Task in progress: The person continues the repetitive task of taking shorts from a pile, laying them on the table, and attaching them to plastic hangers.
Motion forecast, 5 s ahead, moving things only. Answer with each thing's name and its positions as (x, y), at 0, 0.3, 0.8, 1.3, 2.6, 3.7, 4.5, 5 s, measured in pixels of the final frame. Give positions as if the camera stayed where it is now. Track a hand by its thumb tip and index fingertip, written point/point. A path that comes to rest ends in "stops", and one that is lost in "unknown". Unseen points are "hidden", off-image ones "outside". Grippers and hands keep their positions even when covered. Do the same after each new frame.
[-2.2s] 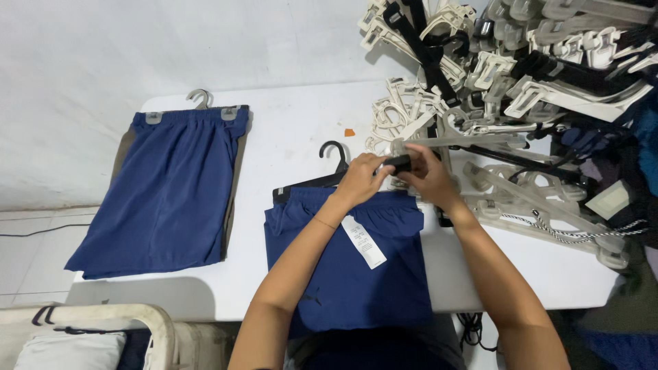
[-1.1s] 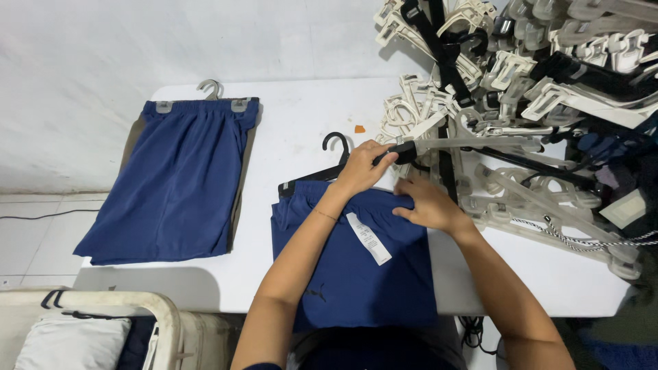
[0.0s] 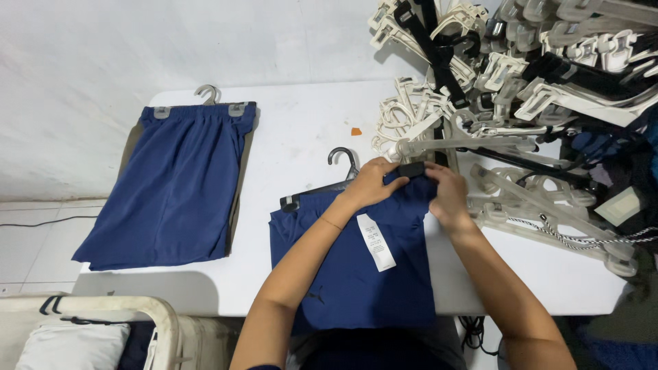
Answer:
blue shorts with white tag: (353, 255) (353, 254) (353, 253) (354, 248) (352, 251) (351, 255) (354, 255) (344, 238)
black clip hanger: (352, 182) (350, 182) (352, 181) (355, 163) (346, 173) (346, 178) (347, 176) (348, 135)
left hand: (410, 179)/(402, 166) (406, 182)/(400, 166) (388, 197)/(369, 178) (377, 187)/(373, 171) (390, 171)/(380, 165) (399, 180)/(389, 174) (400, 181)/(388, 172) (385, 294)/(380, 246)
right hand: (425, 165)/(427, 159) (412, 169)/(424, 161) (416, 167)/(425, 154) (421, 165)/(426, 147) (415, 171)/(419, 165) (406, 190)/(399, 157) (401, 188)/(402, 162) (409, 137)/(412, 138)

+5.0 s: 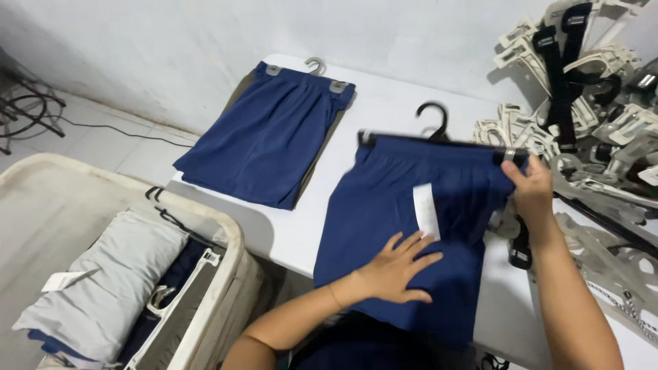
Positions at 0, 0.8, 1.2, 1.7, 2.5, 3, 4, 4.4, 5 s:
blue shorts with white tag: (408, 234) (404, 211) (395, 199) (397, 192) (394, 196) (279, 146) (265, 146) (274, 134) (274, 134)
black clip hanger: (440, 142) (429, 119) (440, 110) (443, 107) (424, 98) (334, 68) (303, 71) stops
left hand: (430, 300)/(440, 255) (356, 206)/(338, 194) (341, 205)/(328, 198) (439, 327)/(444, 313) (343, 243)/(331, 235) (205, 156)/(186, 151) (283, 167)/(282, 140) (290, 186)/(280, 174) (486, 306)/(502, 296)
right hand: (505, 162)/(508, 164) (483, 132)/(487, 126) (497, 130)/(500, 126) (498, 131)/(501, 125) (482, 115)/(485, 110) (380, 84)/(384, 85) (330, 78)/(356, 72) (295, 161)/(288, 146) (470, 274)/(469, 267)

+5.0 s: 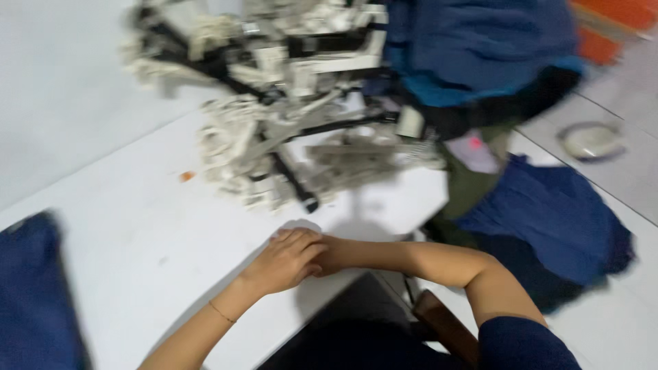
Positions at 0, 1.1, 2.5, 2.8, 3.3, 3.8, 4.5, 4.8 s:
plain blue shorts: (545, 216) (583, 227) (506, 216) (411, 212) (327, 254) (255, 268) (241, 282) (239, 280)
left hand: (320, 267)/(323, 247) (499, 220)/(516, 188) (428, 212)/(423, 208) (340, 210)/(338, 196) (225, 249)/(219, 226) (115, 222)/(97, 221) outside outside/(217, 362)
right hand: (287, 263)/(286, 253) (533, 184)/(561, 157) (567, 150)/(588, 143) (442, 125)/(453, 119) (323, 156)/(330, 137) (237, 153)/(242, 144) (341, 304)/(311, 289) (333, 298)/(332, 285)

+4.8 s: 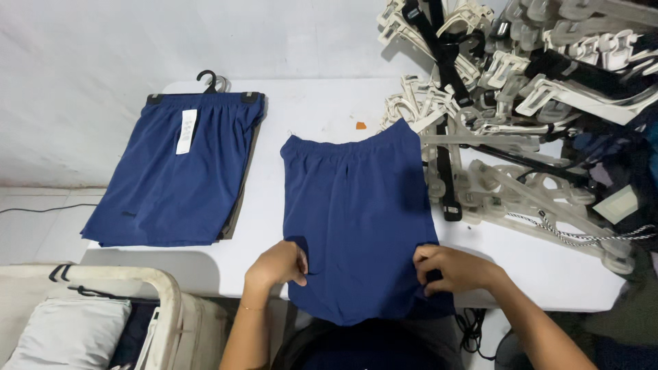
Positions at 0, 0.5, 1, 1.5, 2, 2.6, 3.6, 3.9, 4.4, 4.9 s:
plain blue shorts: (360, 228) (371, 222) (369, 218) (360, 220) (350, 217) (351, 217) (351, 227) (351, 227) (352, 222) (353, 219)
left hand: (306, 287)/(304, 275) (290, 163)/(291, 157) (295, 169)/(288, 155) (296, 130)/(307, 145) (276, 150)/(271, 143) (312, 166)/(300, 153) (284, 228)/(284, 221) (290, 148)/(268, 148) (294, 140)/(284, 140) (295, 144)/(298, 147)
right hand: (423, 295)/(428, 284) (423, 151)/(431, 149) (340, 313)/(326, 304) (351, 287)/(342, 273) (401, 242)/(409, 231) (398, 268)/(403, 231) (412, 227)/(406, 215) (397, 135)/(411, 140) (408, 132)/(415, 126) (413, 143)/(417, 137)

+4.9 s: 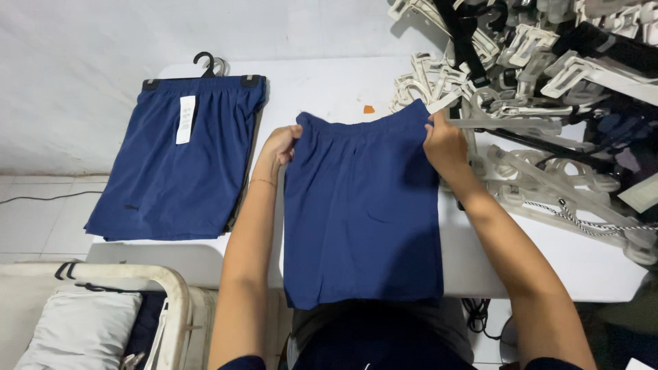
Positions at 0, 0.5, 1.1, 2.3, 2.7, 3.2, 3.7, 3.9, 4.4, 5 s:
plain blue shorts: (363, 209) (364, 208) (365, 208) (367, 221) (367, 232) stops
translucent clip hanger: (552, 182) (552, 182) (552, 182) (552, 182) (552, 182) (552, 182) (552, 182) (572, 192) (554, 159) (484, 149)
left hand: (300, 130)/(304, 133) (394, 175)/(399, 168) (431, 223)/(442, 188) (291, 133)/(299, 130) (313, 169)/(317, 150) (315, 164)/(313, 155) (322, 171)/(319, 149) (319, 167)/(315, 145) (318, 164)/(311, 145) (333, 159)/(329, 161)
right hand: (428, 128)/(432, 122) (388, 236)/(392, 220) (427, 315)/(427, 313) (436, 148)/(432, 138) (440, 183)/(447, 169) (442, 165)/(447, 147) (507, 162)/(514, 151) (511, 167)/(508, 155) (516, 139)/(514, 137) (549, 116)/(546, 105)

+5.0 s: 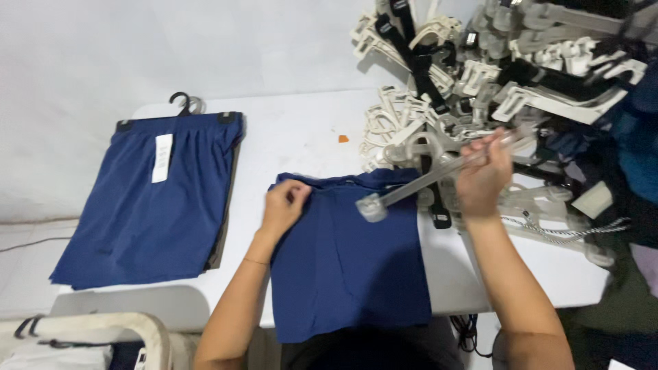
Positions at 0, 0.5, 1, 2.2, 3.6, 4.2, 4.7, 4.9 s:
translucent clip hanger: (447, 171) (380, 179) (385, 194) (391, 191) (393, 195) (396, 192) (388, 189) (386, 190)
left hand: (309, 188)/(306, 189) (324, 202)/(318, 189) (330, 217)/(321, 193) (337, 212)/(325, 195) (336, 213)/(330, 193) (337, 212)/(332, 192) (332, 202)/(325, 189) (329, 198)/(324, 189)
right hand: (499, 139)/(495, 129) (412, 176)/(419, 187) (328, 202)/(332, 193) (332, 201)/(337, 192) (336, 198)/(342, 195) (337, 196)/(340, 193) (336, 206)/(336, 188) (333, 205)/(335, 190)

